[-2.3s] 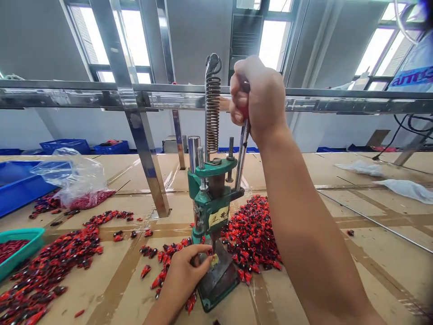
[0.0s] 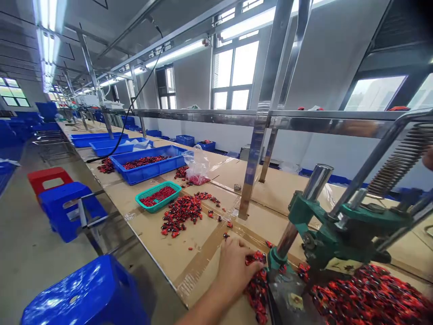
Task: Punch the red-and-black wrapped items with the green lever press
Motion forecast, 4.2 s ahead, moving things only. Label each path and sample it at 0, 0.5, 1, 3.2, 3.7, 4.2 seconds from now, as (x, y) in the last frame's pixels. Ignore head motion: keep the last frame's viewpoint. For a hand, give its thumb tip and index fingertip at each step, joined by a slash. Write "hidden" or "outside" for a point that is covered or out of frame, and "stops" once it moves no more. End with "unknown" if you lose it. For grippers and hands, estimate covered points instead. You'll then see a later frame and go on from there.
left hand: (267, 272)/(262, 262) (186, 231)/(186, 227) (278, 284)/(284, 280) (278, 281)/(273, 273) (195, 219)/(191, 218) (248, 245)/(248, 242)

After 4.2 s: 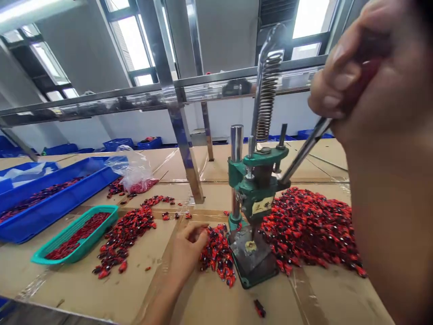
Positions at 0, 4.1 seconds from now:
left hand: (205, 231)/(207, 227) (196, 221)/(199, 218)

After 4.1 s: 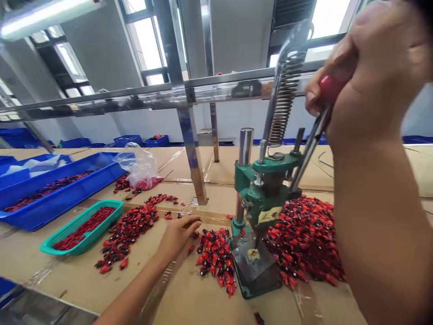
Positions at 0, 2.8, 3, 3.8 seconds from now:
metal press lever with red knob: (313, 142) hidden hidden (349, 155)
red-and-black wrapped item: hidden hidden (178, 215) (255, 250)
left hand: (199, 222)/(203, 219) (165, 217)/(159, 220) (181, 214)/(180, 217) (258, 257)/(254, 248)

